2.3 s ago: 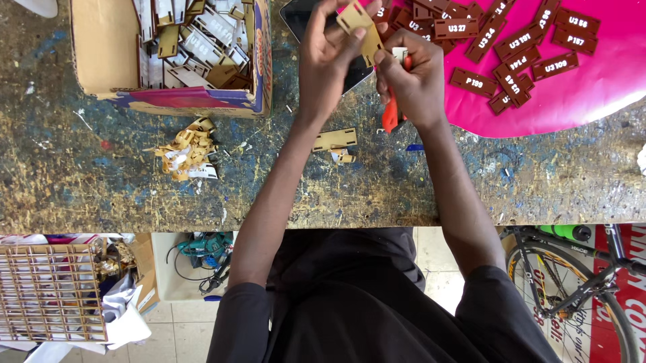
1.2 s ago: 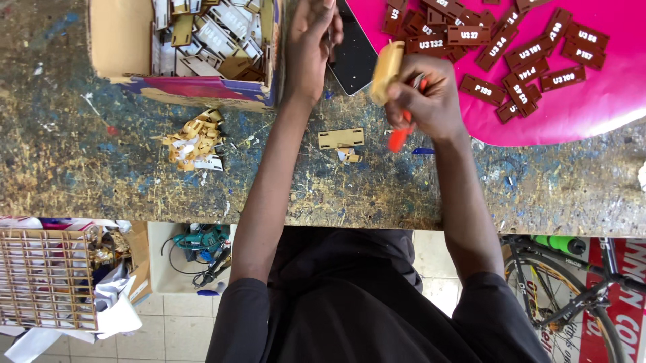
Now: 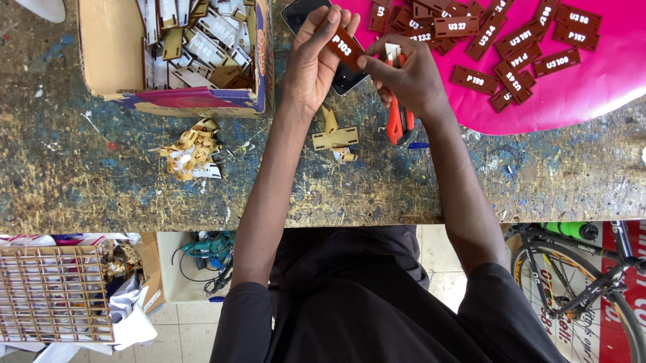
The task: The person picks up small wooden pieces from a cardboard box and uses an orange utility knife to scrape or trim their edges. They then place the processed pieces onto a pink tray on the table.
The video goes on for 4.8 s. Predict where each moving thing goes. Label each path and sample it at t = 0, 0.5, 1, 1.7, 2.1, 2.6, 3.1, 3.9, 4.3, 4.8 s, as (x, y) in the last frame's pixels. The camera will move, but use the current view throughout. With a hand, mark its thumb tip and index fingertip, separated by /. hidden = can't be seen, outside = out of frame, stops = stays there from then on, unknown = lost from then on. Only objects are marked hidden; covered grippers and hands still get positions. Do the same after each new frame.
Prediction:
orange utility knife: (397, 104) (431, 76) (427, 75) (385, 109) (386, 104) (382, 94) (396, 90) (392, 99) (387, 85) (392, 80)
brown tag marked P 103: (344, 47) (403, 16) stops
brown tag marked U3 54: (335, 138) (335, 138) (349, 132) (342, 40) (344, 44) (330, 24) (343, 8) (347, 9) stops
white masking paper strip: hidden hidden hidden hidden (344, 44) (330, 24) (342, 9) (347, 10) stops
left hand: (332, 24)/(332, 12) (342, 25)/(334, 17) (341, 138)/(349, 124) (331, 25)/(336, 6) (344, 43)/(346, 5) (346, 34)/outside (355, 27)/(366, 1) (358, 29)/(369, 8) (359, 26)/(370, 5) (365, 36)/(373, 6)
right hand: (359, 60)/(366, 64) (429, 10)/(446, 22) (431, 3)/(431, 6) (363, 43)/(354, 59) (356, 55)/(366, 61) (378, 37)/(372, 51) (373, 34)/(373, 58) (376, 33)/(372, 53) (376, 30)/(373, 54) (376, 29)/(375, 49)

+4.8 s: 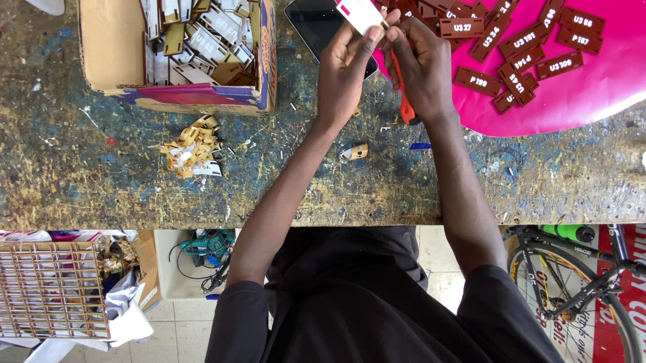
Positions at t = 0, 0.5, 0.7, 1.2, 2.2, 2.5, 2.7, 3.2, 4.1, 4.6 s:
orange utility knife: (402, 84) (409, 58) (405, 64) (411, 58) (397, 104) (393, 104) (398, 110) (401, 130) (392, 98) (392, 88)
brown tag marked U3 54: (361, 14) (362, 21) (364, 23) (367, 24) (370, 43) (366, 55) (346, 48) (338, 35) (364, 18) (381, 18)
white masking paper strip: (361, 14) (361, 21) (359, 23) (367, 24) (376, 41) (378, 45) (397, 54) (344, 130) (354, 115) (354, 115)
left hand: (376, 39)/(384, 8) (369, 33)/(362, 18) (368, 35)/(361, 19) (372, 37)/(358, 1) (358, 28)/(380, 6) (359, 30)/(380, 33) (331, 20)/(360, 22) (310, 12)/(343, 10) (350, 27)/(352, 2) (359, 29)/(378, 1)
right hand: (387, 32)/(385, 52) (386, 38)/(393, 65) (377, 48)/(387, 68) (380, 43)/(383, 49) (376, 54)/(383, 73) (379, 59)/(384, 73) (399, 74)/(401, 84) (350, 142)/(350, 134) (381, 50)/(373, 64) (390, 34)/(379, 52)

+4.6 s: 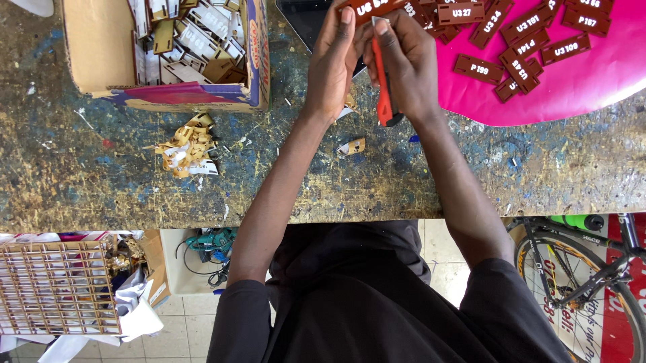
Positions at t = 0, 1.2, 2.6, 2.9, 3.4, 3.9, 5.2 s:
orange utility knife: (384, 81) (383, 81) (384, 84) (385, 86) (386, 97) (386, 100) (393, 77)
brown tag marked U3 54: (370, 7) (372, 13) (384, 10) (384, 10) (356, 8) (338, 9) (376, 12)
left hand: (347, 20)/outside (361, 27)/outside (365, 24)/(387, 2) (364, 24)/outside (338, 17)/outside (321, 16)/outside (355, 22)/outside
right hand: (379, 24)/(369, 43) (377, 28)/(372, 42) (383, 20)/(378, 37) (385, 19)/(373, 35) (353, 48)/(355, 49) (345, 72)/(348, 81) (385, 16)/(385, 39)

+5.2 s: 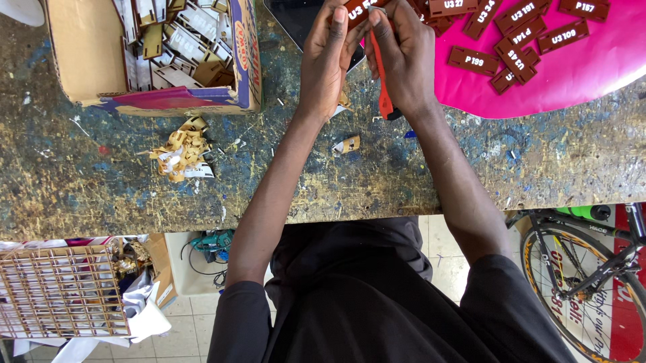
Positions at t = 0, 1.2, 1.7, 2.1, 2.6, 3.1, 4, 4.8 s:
orange utility knife: (383, 75) (388, 86) (380, 50) (389, 43) (385, 70) stops
brown tag marked U3 54: (363, 9) outside outside outside (366, 4) stops
left hand: (342, 20)/outside (334, 17)/outside (318, 5)/outside (318, 6)/outside (342, 15)/outside stops
right hand: (372, 13)/(374, 36) (374, 21)/(369, 35) (357, 35)/(356, 34) (368, 22)/(368, 41) (381, 10)/(373, 33) stops

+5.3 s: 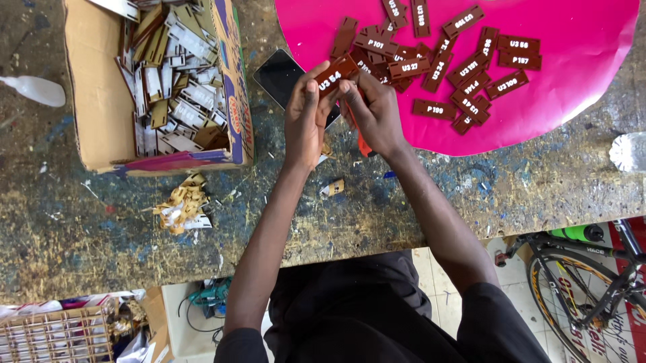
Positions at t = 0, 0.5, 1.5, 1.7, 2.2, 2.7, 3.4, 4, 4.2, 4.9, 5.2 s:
brown tag marked U3 54: (333, 78) (337, 79) (340, 80) (337, 78) (339, 79) (338, 77) (340, 78) (337, 78) (322, 80) (304, 82) (323, 91)
left hand: (313, 88)/(325, 66) (318, 89)/(330, 68) (321, 90)/(335, 70) (318, 89)/(332, 66) (321, 90)/(336, 68) (318, 89)/(333, 68) (321, 90)/(335, 68) (318, 89)/(330, 67) (304, 86)/(312, 67) (313, 86)/(297, 64) (328, 103)/(317, 70)
right hand: (342, 84)/(345, 105) (348, 82)/(343, 99) (345, 84)/(342, 100) (346, 82)/(342, 100) (348, 80)/(344, 100) (347, 80)/(342, 100) (348, 79)/(345, 101) (347, 81)/(343, 101) (345, 79)/(347, 95) (361, 67)/(348, 83) (356, 66)/(344, 90)

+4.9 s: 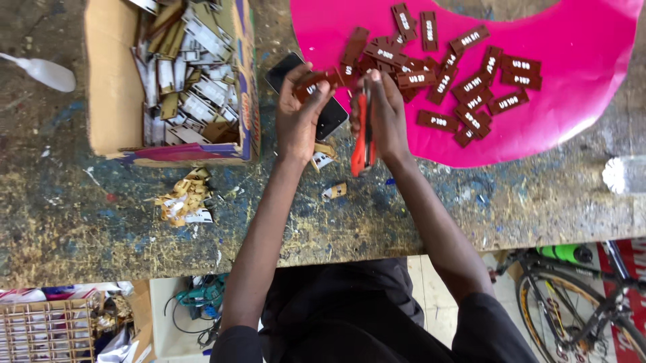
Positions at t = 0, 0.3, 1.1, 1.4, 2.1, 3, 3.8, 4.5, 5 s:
orange utility knife: (362, 129) (367, 137) (359, 139) (369, 131) (359, 135) (364, 105) (365, 105) (369, 142) (366, 146)
brown tag marked U3 54: (317, 85) (334, 95) (337, 85) (335, 95) (310, 88) (312, 72) stops
left hand: (326, 89)/(312, 67) (338, 107)/(330, 74) (330, 87)/(334, 62) (339, 98)/(337, 83) (320, 87)/(319, 81) (327, 88)/(332, 76) (337, 88)/(339, 80) stops
right hand: (373, 74)/(360, 89) (368, 74)/(354, 96) (337, 103)/(347, 96) (349, 93)/(360, 82) (359, 96)/(356, 82) (346, 91)/(348, 107) (352, 91)/(347, 106) stops

